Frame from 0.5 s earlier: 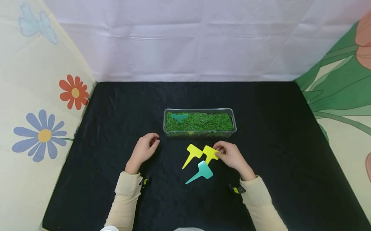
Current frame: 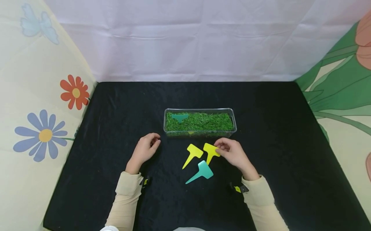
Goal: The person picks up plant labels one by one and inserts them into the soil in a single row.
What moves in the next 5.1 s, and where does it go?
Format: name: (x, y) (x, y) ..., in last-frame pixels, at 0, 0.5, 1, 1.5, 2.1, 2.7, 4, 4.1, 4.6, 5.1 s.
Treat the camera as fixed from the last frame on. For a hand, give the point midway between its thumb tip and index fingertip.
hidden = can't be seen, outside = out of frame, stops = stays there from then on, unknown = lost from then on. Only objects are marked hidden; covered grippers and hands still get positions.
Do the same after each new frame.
yellow plant label: (211, 151) (212, 147) (211, 144) (208, 143) (204, 141) (204, 141) (204, 144) stops
left hand: (167, 140) (169, 141) (179, 142) (190, 142) (196, 141) (198, 140) (212, 145) (211, 145) (209, 145) (209, 142)
right hand: (222, 148) (223, 144) (223, 142) (220, 140) (215, 141) (215, 140) (212, 145) (213, 146) (217, 148) (219, 149)

